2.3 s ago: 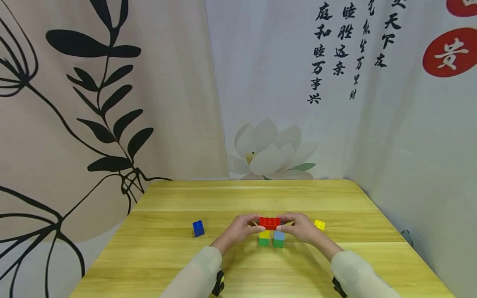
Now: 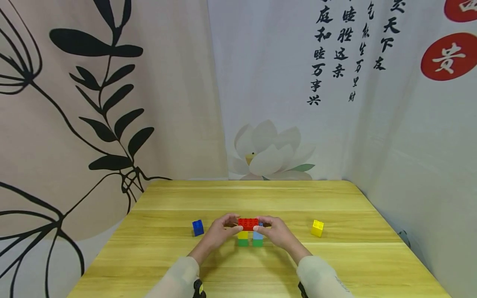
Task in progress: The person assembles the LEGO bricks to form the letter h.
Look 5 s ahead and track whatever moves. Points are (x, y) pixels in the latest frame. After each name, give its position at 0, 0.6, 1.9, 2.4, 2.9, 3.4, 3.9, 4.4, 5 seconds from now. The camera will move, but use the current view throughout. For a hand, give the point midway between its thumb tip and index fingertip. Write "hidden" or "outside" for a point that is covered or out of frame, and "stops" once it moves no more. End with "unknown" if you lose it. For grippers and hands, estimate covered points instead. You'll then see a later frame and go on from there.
right hand: (249, 224) (248, 223) (247, 223) (248, 223) (248, 223) (248, 222) (250, 221) (271, 209) (316, 207)

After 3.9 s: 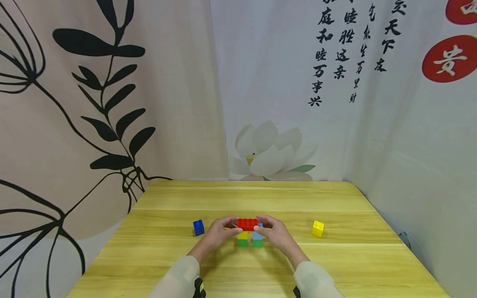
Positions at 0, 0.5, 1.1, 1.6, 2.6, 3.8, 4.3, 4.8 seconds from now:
yellow square LEGO brick: (317, 229) (317, 229) (317, 229) (317, 229) (316, 230) (298, 221) (287, 216) (275, 212)
right hand: (251, 222) (273, 209) (317, 208) (321, 223) (316, 227) (296, 218) (285, 213) (274, 209)

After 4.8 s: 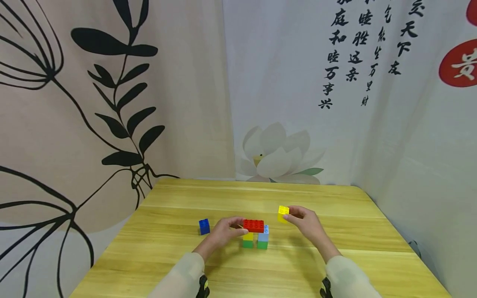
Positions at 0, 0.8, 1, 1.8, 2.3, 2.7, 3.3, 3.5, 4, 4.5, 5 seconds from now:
yellow square LEGO brick: (283, 214) (269, 214) (265, 213) (253, 214) (250, 217) stops
right hand: (281, 211) (266, 211) (262, 211) (250, 211) (247, 214) stops

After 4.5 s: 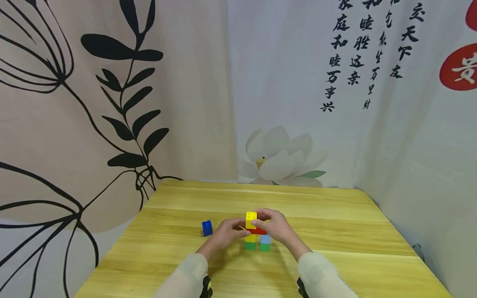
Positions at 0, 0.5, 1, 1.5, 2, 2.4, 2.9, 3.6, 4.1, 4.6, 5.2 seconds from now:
left hand: (247, 228) (247, 227) (247, 228) (246, 228) (247, 228) (247, 228) (247, 229) (248, 229) (248, 230) (242, 231) (227, 216)
right hand: (248, 217) (247, 217) (248, 218) (248, 219) (248, 219) (248, 218) (258, 221) (263, 231) stops

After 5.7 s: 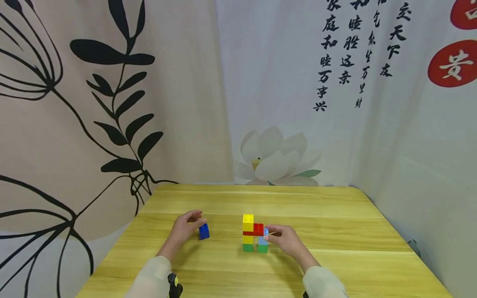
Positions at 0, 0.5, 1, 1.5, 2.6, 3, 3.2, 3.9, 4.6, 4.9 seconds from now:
dark blue square LEGO brick: (203, 232) (204, 231) (204, 231) (204, 231) (213, 218) (218, 214) (222, 209) (241, 206) (248, 212) (248, 213)
left hand: (200, 215) (196, 222) (197, 227) (198, 229) (207, 215) (213, 209) (217, 205) (236, 203) (243, 209) (243, 209)

